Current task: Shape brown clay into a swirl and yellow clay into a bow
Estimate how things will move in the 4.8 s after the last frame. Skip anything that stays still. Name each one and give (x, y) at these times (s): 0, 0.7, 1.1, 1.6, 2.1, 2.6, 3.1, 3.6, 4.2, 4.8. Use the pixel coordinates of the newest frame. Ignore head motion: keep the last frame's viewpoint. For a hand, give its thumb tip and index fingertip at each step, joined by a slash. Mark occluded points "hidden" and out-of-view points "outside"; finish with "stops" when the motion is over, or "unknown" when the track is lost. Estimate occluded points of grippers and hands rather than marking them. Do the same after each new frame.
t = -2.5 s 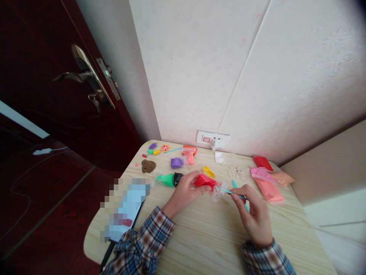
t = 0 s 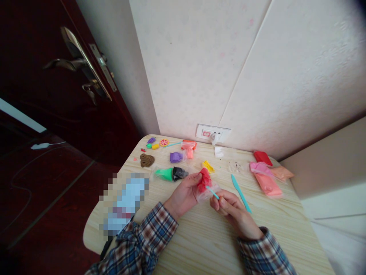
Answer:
bag of red clay: (204, 182) (201, 172) (200, 180) (195, 203) (204, 172) (200, 176) (199, 184) (204, 188) (209, 183) (205, 180)
thin teal sculpting tool: (214, 193) (220, 185) (215, 191) (206, 219) (217, 187) (215, 189) hidden hidden hidden hidden
left hand: (205, 172)/(206, 176) (206, 172)/(204, 170) (208, 178)/(206, 185) (204, 202)/(201, 206) (198, 165)/(202, 171) (198, 166)/(198, 167) (193, 166)/(197, 177) (198, 171)/(200, 184) (215, 182)/(211, 177) (204, 175)/(201, 175)
right hand: (219, 197)/(215, 210) (223, 191)/(218, 192) (217, 195)/(213, 202) (208, 220)/(204, 234) (220, 192)/(216, 203) (216, 191)/(211, 202) (210, 197)/(210, 207) (213, 198)/(210, 208) (218, 194)/(219, 210) (213, 197)/(209, 207)

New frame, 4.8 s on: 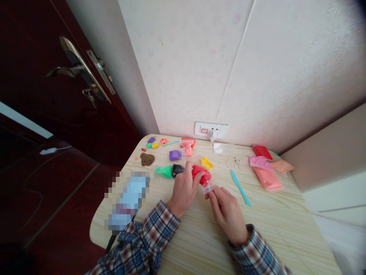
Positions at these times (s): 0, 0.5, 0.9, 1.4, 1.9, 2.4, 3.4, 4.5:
bag of red clay: (202, 176) (213, 180) (209, 179) (179, 161) (196, 172) (202, 181) (200, 178) (214, 173)
thin teal sculpting tool: hidden hidden hidden (212, 183) (223, 185) (213, 185) (228, 182) (228, 182)
left hand: (202, 171)/(199, 171) (209, 176)/(214, 184) (205, 172)/(202, 188) (178, 157)/(179, 170) (194, 164)/(191, 176) (206, 172)/(203, 181) (206, 174)/(197, 178) (212, 185)/(214, 176)
right hand: (210, 192)/(207, 201) (222, 192)/(218, 201) (221, 192)/(218, 203) (221, 192)/(218, 201) (223, 191)/(216, 190) (209, 193)/(211, 185) (202, 195)/(204, 191) (217, 185)/(213, 183)

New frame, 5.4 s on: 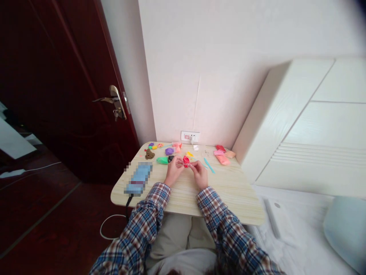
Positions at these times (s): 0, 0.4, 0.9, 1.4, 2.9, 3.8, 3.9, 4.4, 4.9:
bag of red clay: (186, 161) (189, 152) (188, 140) (189, 141) (190, 144) (190, 134) stops
left hand: (186, 166)/(183, 162) (188, 155)/(187, 151) (185, 144)/(189, 141) (188, 147)/(190, 143) (187, 150)/(189, 146) (184, 138)/(188, 136) (184, 139)/(187, 137) (183, 140)/(186, 135) (185, 137)/(187, 135)
right hand: (190, 165)/(189, 164) (194, 153)/(193, 155) (188, 146)/(189, 143) (192, 145)/(193, 145) (192, 148)/(191, 149) (191, 137)/(189, 137) stops

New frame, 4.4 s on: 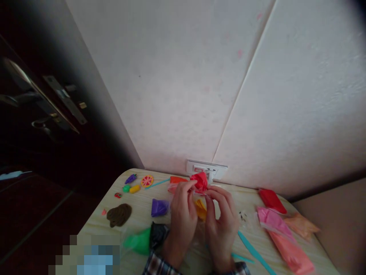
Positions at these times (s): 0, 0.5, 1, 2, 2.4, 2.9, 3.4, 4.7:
bag of red clay: (200, 182) (202, 185) (201, 184) (200, 191) (210, 193) (208, 193) (200, 193) (201, 194)
left hand: (189, 194)/(196, 184) (196, 190)/(200, 185) (194, 187)/(196, 181) (200, 192)/(192, 194) (203, 193)/(201, 189) (209, 198)/(205, 193) (199, 193)/(194, 197) (204, 197)/(203, 205)
right hand: (209, 198)/(205, 195) (211, 197)/(207, 195) (205, 196)/(203, 191) (200, 197)/(201, 187) (216, 194)/(214, 189) (204, 199)/(205, 194) (199, 202)/(199, 206) (207, 201)/(205, 215)

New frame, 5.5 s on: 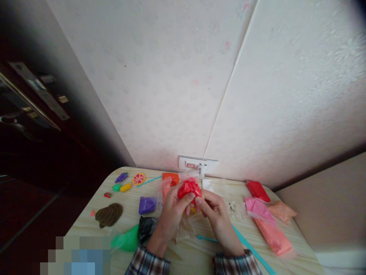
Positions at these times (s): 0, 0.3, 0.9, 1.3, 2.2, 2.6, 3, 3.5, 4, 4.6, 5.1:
bag of red clay: (190, 189) (194, 186) (196, 186) (193, 190) (182, 187) (185, 192) (184, 198) stops
bag of yellow clay: (193, 209) (193, 209) (193, 209) (193, 209) (193, 205) (210, 192) (213, 186) (203, 188) (196, 181) stops
left hand: (196, 190)/(193, 192) (195, 189)/(195, 189) (195, 191)/(195, 184) (194, 189)/(191, 194) (181, 187)/(184, 180) (183, 194)/(189, 185) (201, 198)/(203, 182) (196, 191)/(198, 183) (186, 187)/(186, 177) (189, 186)/(188, 177) (191, 188)/(190, 178)
right hand: (194, 196)/(195, 214) (199, 193)/(200, 210) (197, 192)/(198, 199) (194, 193)/(199, 208) (191, 203)/(192, 199) (208, 189)/(211, 185) (211, 186)/(216, 184) (206, 185)/(209, 185) (201, 190)/(200, 188) (194, 191)/(195, 183) (202, 191)/(198, 190)

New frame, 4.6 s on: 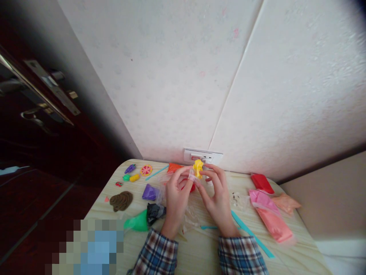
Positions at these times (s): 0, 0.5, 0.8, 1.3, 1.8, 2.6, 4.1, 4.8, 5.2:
left hand: (194, 177)/(192, 168) (195, 178)/(194, 169) (195, 177)/(196, 171) (190, 176)/(189, 165) (187, 173)/(190, 165) (193, 178)/(196, 173) (194, 177)/(197, 177) (194, 176)/(196, 176) (197, 179)/(196, 176)
right hand: (198, 181)/(199, 174) (206, 181)/(202, 180) (206, 182)/(202, 180) (229, 191)/(222, 189) (195, 185)/(198, 179) (208, 181)/(206, 176) (202, 181)/(203, 181) stops

